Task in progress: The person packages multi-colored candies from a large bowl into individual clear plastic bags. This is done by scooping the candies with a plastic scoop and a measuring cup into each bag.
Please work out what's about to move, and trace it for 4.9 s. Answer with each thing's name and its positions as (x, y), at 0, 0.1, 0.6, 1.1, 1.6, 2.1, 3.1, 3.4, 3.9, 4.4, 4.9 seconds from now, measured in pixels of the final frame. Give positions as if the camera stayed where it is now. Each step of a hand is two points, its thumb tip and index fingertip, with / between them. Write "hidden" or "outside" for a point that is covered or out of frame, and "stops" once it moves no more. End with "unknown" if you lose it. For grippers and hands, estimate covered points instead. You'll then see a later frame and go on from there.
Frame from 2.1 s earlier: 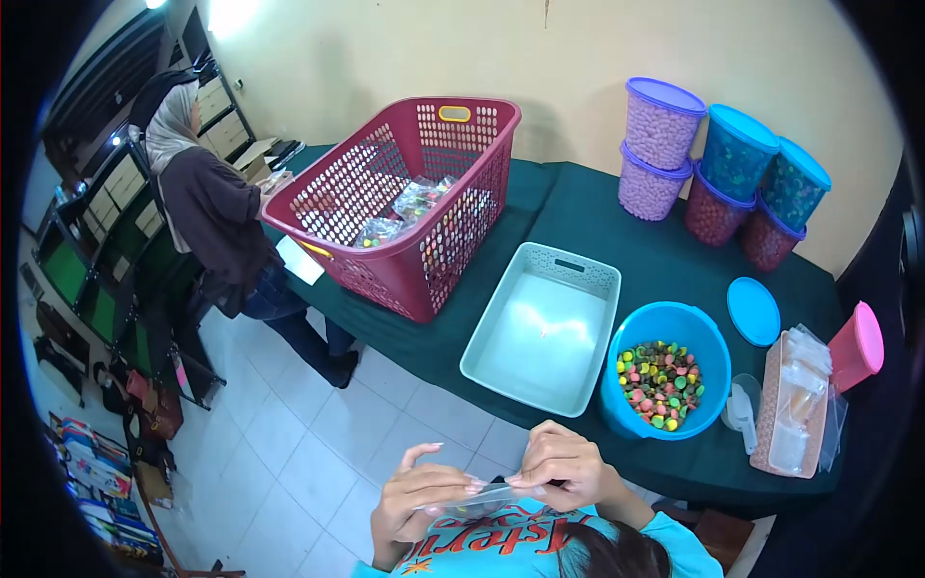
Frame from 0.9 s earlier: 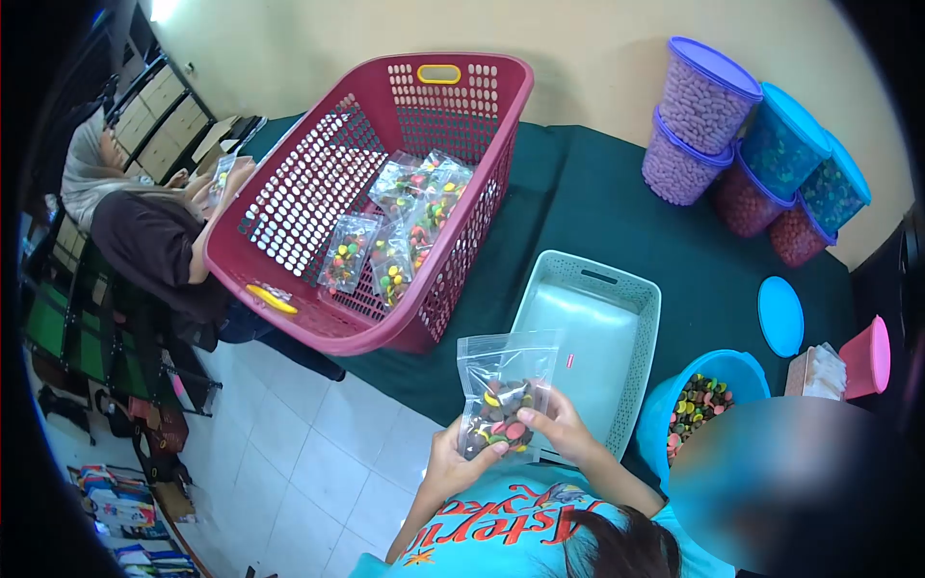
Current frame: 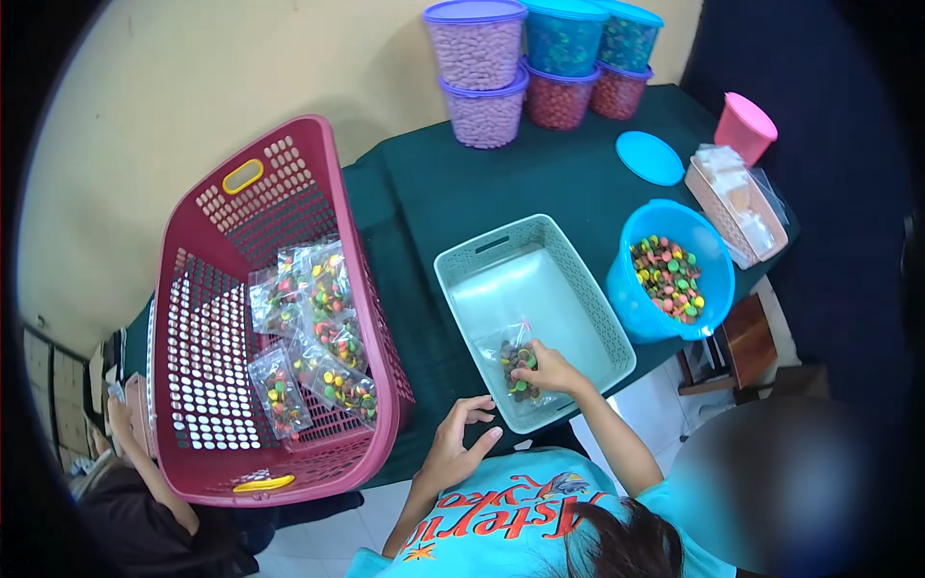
open clear zip bag: hidden hidden hidden hidden hidden hidden hidden (769, 222) (749, 222) (763, 215) (743, 380)
left hand: (496, 432)/(488, 400) (497, 438)/(492, 406) (586, 444)/(589, 415) (720, 442)/(723, 436) (768, 400)/(772, 398) (785, 303)/(787, 300) (793, 255)/(787, 245) (798, 265)/(787, 254) (793, 271)/(778, 266) (781, 320)/(767, 312) (754, 431)/(730, 384)
right hand: (512, 379)/(525, 344) (511, 382)/(525, 347) (575, 409)/(585, 370) (723, 442)/(723, 436) (767, 403)/(770, 400) (788, 304)/(789, 298) (784, 248)/(785, 243) (770, 232)/(768, 225) (751, 236)/(746, 220) (771, 205)/(770, 203) (749, 356)/(739, 342)

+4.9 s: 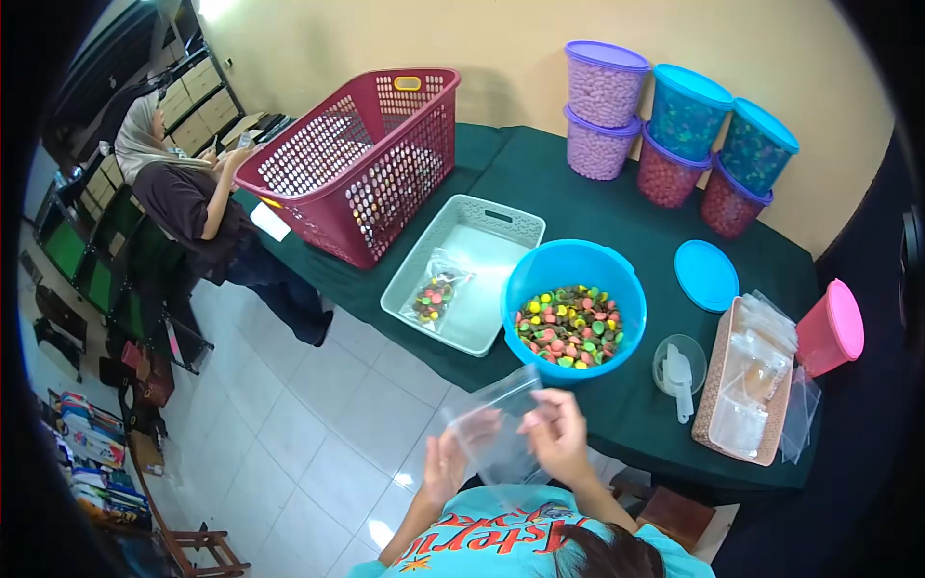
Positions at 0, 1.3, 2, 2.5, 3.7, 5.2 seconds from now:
open clear zip bag: (496, 425) (448, 268) (450, 279) (443, 271) (517, 283) (472, 284)
left hand: (423, 435)/(484, 411) (410, 249)/(486, 259) (424, 256)/(487, 293) (409, 268)/(477, 274) (507, 322)/(525, 254) (462, 273)/(471, 252)
right hand: (528, 418)/(533, 395) (473, 288)/(466, 251) (444, 295)/(446, 285) (448, 291)/(446, 280) (524, 284)/(523, 285) (680, 396)/(692, 396)

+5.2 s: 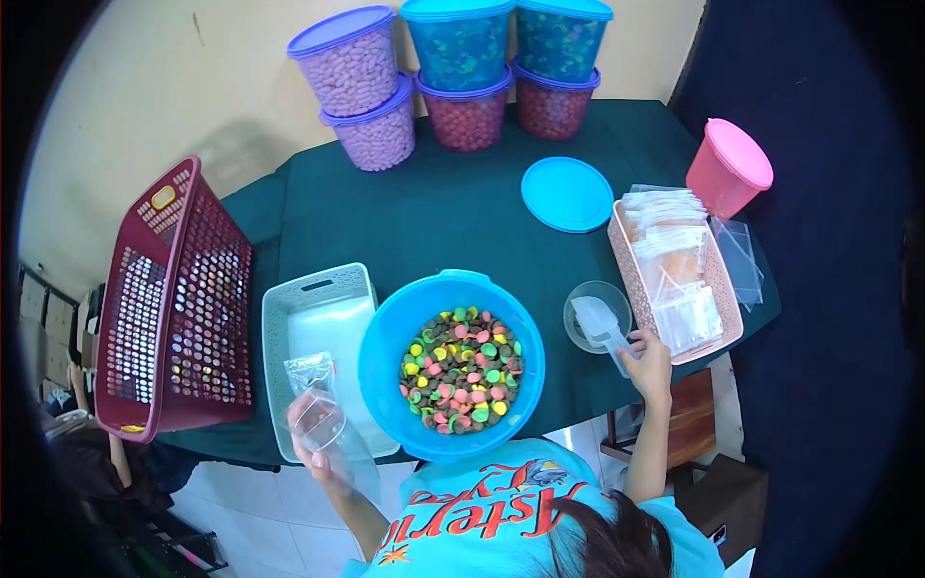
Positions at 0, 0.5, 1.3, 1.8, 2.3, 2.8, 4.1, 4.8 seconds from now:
open clear zip bag: (332, 441) (302, 438) (304, 427) (316, 428) (340, 438) (372, 451) (332, 432) (358, 463)
large translucent plastic scoop: (604, 329) (649, 330) (476, 345) (451, 322) (440, 309) (429, 319) (422, 362) (423, 364)
left hand: (313, 453)/(306, 395) (287, 446)/(297, 382) (314, 455)/(301, 391) (317, 458)/(310, 396) (345, 472)/(331, 407) (396, 485)/(354, 417) (343, 473)/(323, 400) (360, 500)/(368, 437)
right hand: (618, 352)/(630, 340) (682, 363)/(698, 356) (466, 357)/(469, 336) (445, 333)/(453, 312) (429, 322)/(439, 311) (420, 328)/(422, 313) (405, 365)/(416, 352) (410, 373)/(424, 354)

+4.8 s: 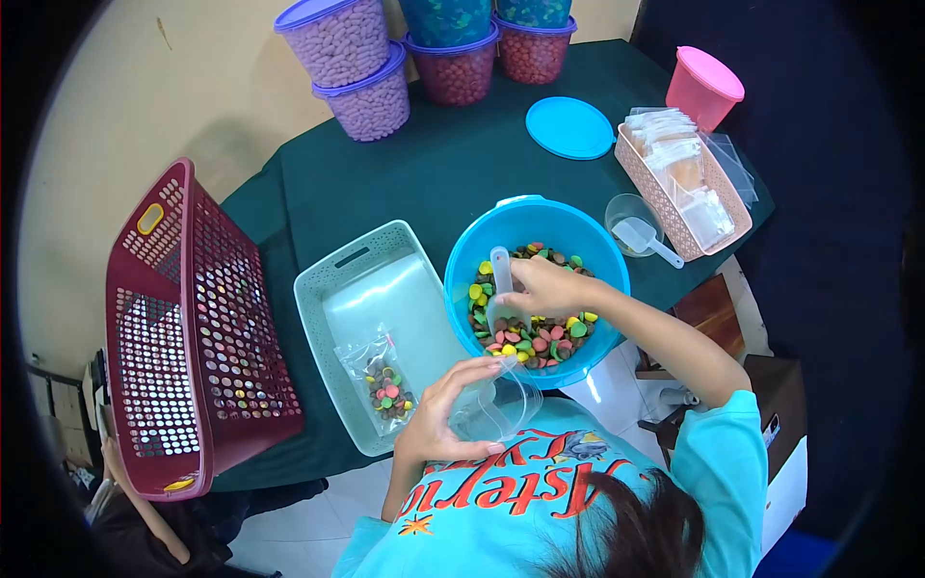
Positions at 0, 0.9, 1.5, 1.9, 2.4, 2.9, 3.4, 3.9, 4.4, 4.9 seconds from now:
open clear zip bag: (493, 406) (501, 415) (505, 407) (508, 372) (506, 359) (514, 364) (466, 362) (468, 395) (485, 414) (506, 387)
large translucent plastic scoop: (503, 296) (527, 315) (526, 280) (519, 263) (537, 290) (563, 289) (548, 258) (487, 277) (515, 323) (521, 275)
left hand: (504, 450)/(498, 370) (534, 451)/(474, 382) (547, 417)/(477, 380) (553, 384)/(476, 340) (542, 380)/(483, 317) (540, 390)/(501, 314) (485, 399)/(446, 322) (465, 423)/(436, 371) (512, 439)/(456, 399) (545, 419)/(454, 358)
right hand: (500, 304)/(504, 284) (516, 295)/(510, 294) (521, 246)/(509, 257) (511, 226)/(506, 227) (530, 291)/(540, 258) (554, 314)/(574, 267) (553, 271)/(553, 253) (512, 287)/(485, 287) (530, 327)/(516, 330) (535, 279)/(522, 272)

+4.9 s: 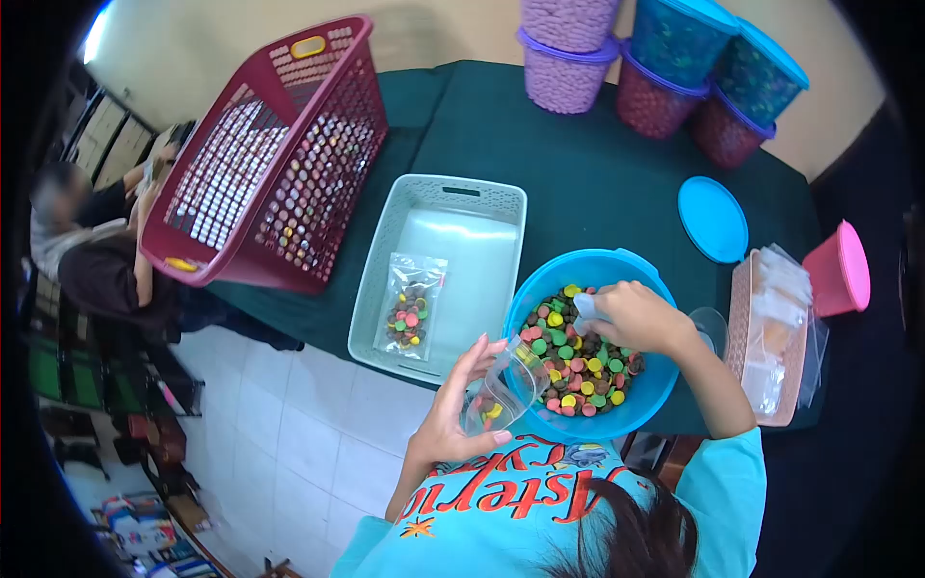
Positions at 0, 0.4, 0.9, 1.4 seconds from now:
open clear zip bag: (502, 392) (505, 380) (487, 353) (489, 352)
large translucent plastic scoop: (587, 312) (610, 304) (620, 318) (621, 319)
left hand: (508, 441)/(481, 336) (496, 427)/(500, 320) (466, 395)/(504, 302) (462, 388)/(505, 304)
right hand: (595, 324)/(590, 310) (606, 320)/(607, 309) (612, 341)/(608, 326) (619, 329)/(626, 325)

